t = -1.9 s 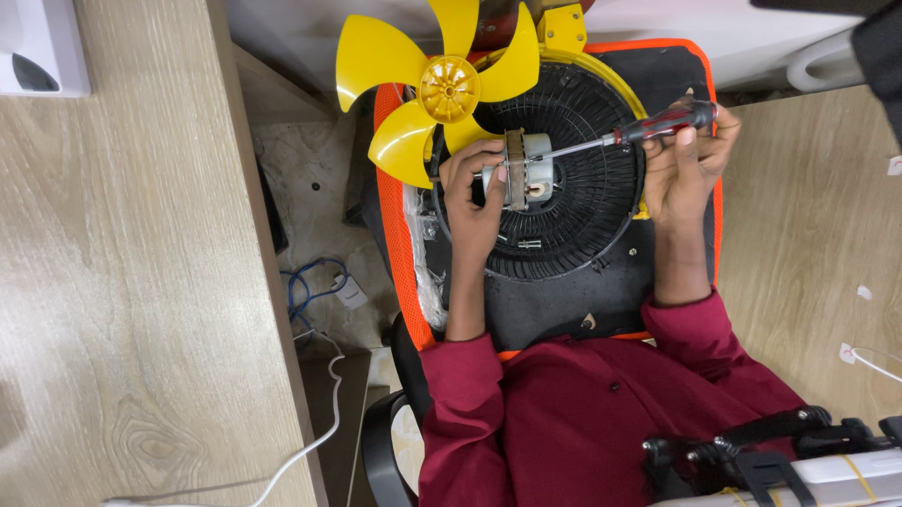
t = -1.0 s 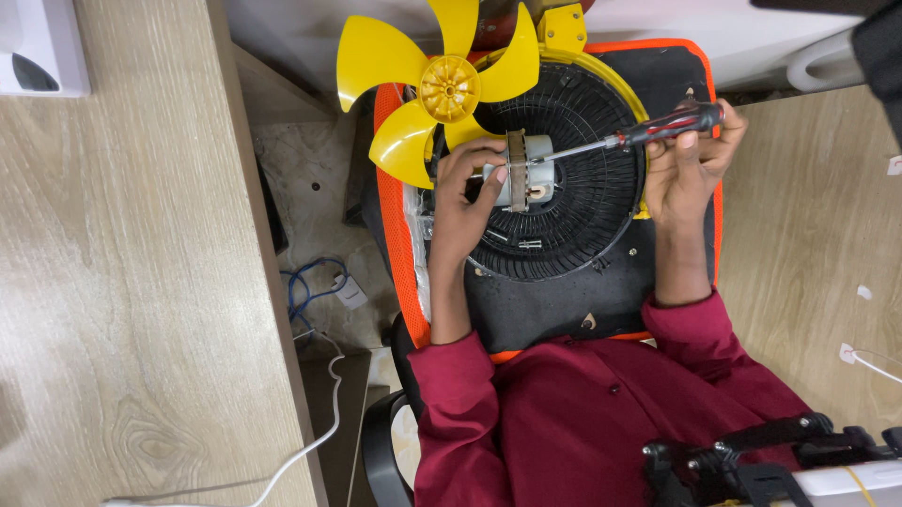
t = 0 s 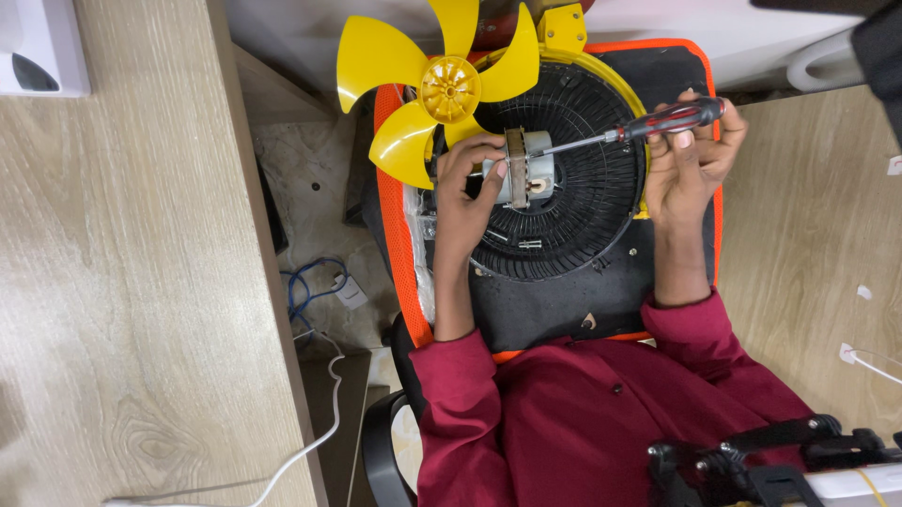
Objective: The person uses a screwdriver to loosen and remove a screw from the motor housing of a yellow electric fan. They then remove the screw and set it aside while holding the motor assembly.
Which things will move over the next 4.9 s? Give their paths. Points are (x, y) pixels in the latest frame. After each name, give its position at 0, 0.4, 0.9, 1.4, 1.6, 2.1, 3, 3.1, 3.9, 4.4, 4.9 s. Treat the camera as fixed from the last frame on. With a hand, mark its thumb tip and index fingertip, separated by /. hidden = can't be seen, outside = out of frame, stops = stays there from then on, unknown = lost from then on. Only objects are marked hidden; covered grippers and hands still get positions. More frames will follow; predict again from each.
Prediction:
right hand: (683, 132)/(719, 103) (689, 131)/(720, 107) (689, 135)/(724, 110) (685, 133)/(719, 111) (686, 137)/(718, 106) (696, 127)/(720, 99) (671, 144)/(670, 120) (667, 156)/(670, 125) (679, 133)/(676, 114) (680, 142)/(695, 120) (693, 156)/(698, 132)

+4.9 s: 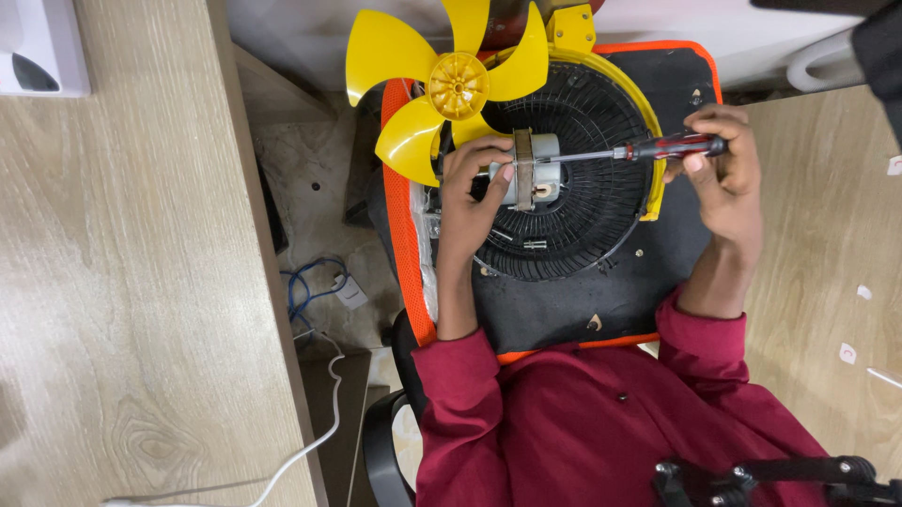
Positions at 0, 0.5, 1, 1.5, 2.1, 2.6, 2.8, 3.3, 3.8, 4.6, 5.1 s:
right hand: (699, 160)/(704, 137) (688, 173)/(710, 150) (704, 161)/(720, 146) (693, 167)/(707, 141) (696, 175)/(706, 153) (686, 171)/(698, 148) (700, 155)/(713, 137) (700, 151)/(710, 140) (697, 165)/(708, 142) (693, 174)/(705, 149) (694, 172)/(699, 146)

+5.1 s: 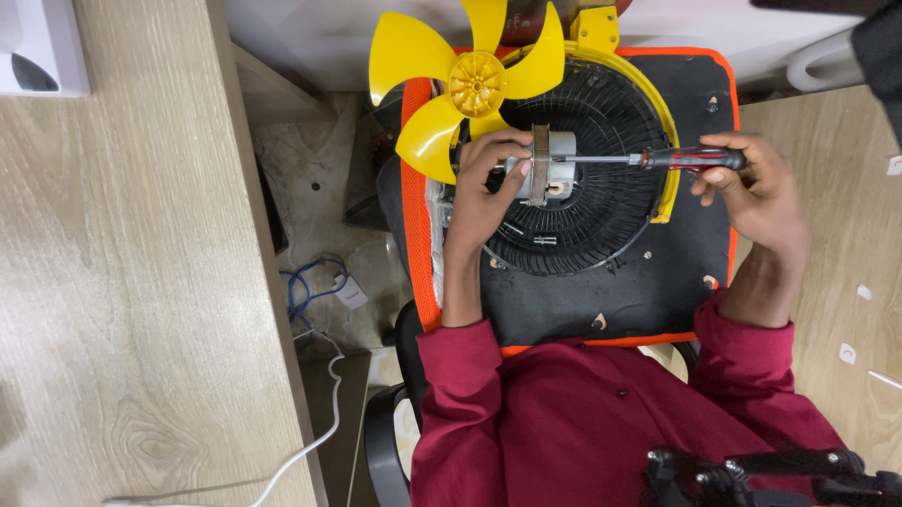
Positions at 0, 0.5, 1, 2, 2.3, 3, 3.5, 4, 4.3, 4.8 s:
left hand: (529, 169)/(527, 154) (528, 168)/(526, 153) (528, 168)/(526, 153) (529, 169)/(529, 156) (529, 169)/(530, 154) (529, 170)/(529, 158) (531, 169)/(531, 156) (528, 172)/(528, 159) (529, 170)/(530, 159) (546, 169)/(533, 128)
right hand: (703, 167)/(708, 142) (709, 167)/(720, 145) (706, 173)/(728, 151) (711, 158)/(716, 145) (722, 145)/(721, 141) (716, 153)/(716, 155) (720, 149)/(735, 140) (711, 164)/(721, 150) (718, 159)/(714, 151) (728, 152)/(696, 168)

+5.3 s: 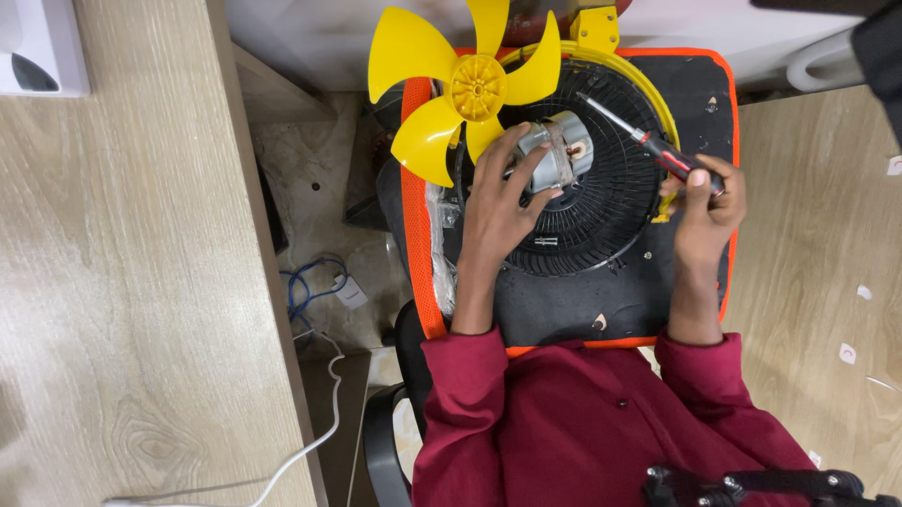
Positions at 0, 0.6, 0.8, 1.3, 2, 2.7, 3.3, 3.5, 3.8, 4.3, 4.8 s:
red and black screwdriver: (654, 146) (670, 166) (680, 172) (677, 153) (673, 152) (670, 162) (665, 149) (659, 148) (659, 148) stops
left hand: (558, 196)/(547, 144) (547, 192)/(550, 175) (545, 188)/(550, 178) (561, 169)/(557, 157) (553, 173)/(555, 165) (540, 181)/(539, 172) (543, 186)/(542, 174) (541, 185)/(540, 173) (540, 185)/(541, 173) (540, 185)/(539, 173) (533, 183)/(533, 172)
right hand: (697, 170)/(698, 161) (728, 183)/(733, 172) (744, 189)/(747, 175) (754, 144)/(749, 129) (748, 146)/(743, 128) (748, 149)/(742, 128) (747, 136)/(736, 121) (741, 134)/(731, 120) (742, 133)/(731, 118) (739, 132)/(746, 100) (730, 131)/(747, 101)

